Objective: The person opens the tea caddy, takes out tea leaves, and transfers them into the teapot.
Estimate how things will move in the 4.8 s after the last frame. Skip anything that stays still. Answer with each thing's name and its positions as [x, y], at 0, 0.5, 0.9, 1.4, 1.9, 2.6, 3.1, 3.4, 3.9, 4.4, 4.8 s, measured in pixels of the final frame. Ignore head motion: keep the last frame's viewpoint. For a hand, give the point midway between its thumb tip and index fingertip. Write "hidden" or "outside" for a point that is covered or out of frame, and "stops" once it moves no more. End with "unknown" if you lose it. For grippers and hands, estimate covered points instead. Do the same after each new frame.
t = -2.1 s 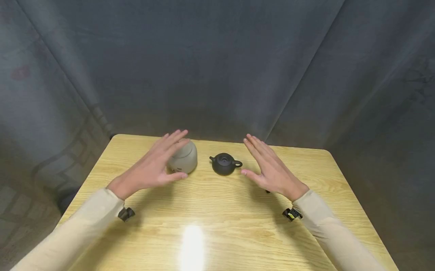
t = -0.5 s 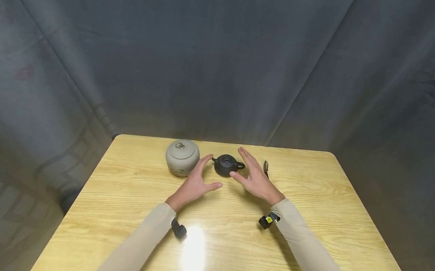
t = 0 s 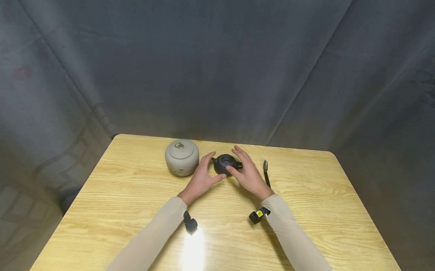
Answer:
small dark teapot lid: [226, 160] [225, 160] [225, 160] [224, 160] [227, 157] [237, 172] [236, 186] [237, 190] [237, 190] [239, 191] [242, 189]
left hand: [223, 163] [226, 160] [227, 162] [227, 163] [227, 163] [227, 163] [227, 162] [226, 162] [226, 162] [226, 163] [205, 169]
right hand: [232, 159] [229, 161] [229, 160] [229, 159] [232, 157] [242, 175] [240, 187] [241, 191] [242, 192] [244, 188] [236, 178]

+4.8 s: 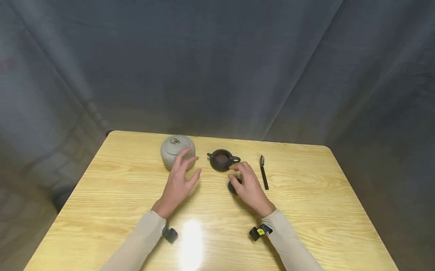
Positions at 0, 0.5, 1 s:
left hand: [200, 165] [166, 147] [172, 143]
right hand: [231, 173] [210, 163] [199, 152]

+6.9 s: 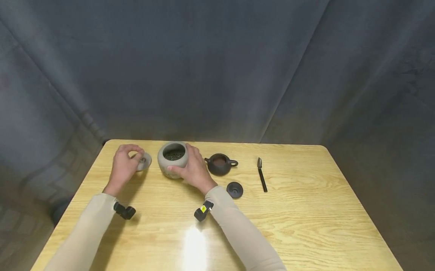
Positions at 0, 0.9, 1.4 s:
left hand: [141, 152] [153, 154] [161, 153]
right hand: [177, 156] [179, 160] [193, 163]

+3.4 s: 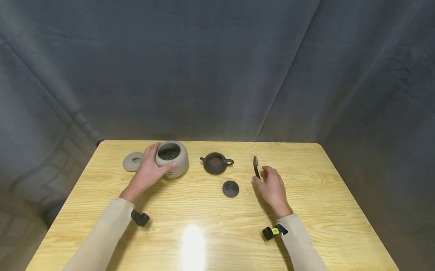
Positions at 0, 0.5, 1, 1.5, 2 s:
dark tea scoop: [257, 172] [257, 172] [259, 172] [269, 163] [247, 152]
right hand: [262, 173] [262, 181] [266, 181] [279, 164] [258, 155]

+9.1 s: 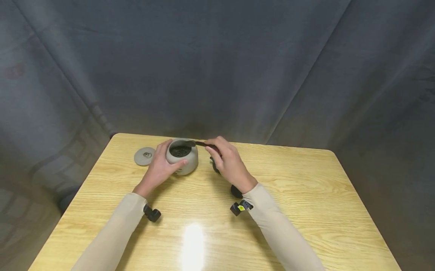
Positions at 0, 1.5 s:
dark tea scoop: [201, 144] [185, 149]
right hand: [207, 147] [186, 149]

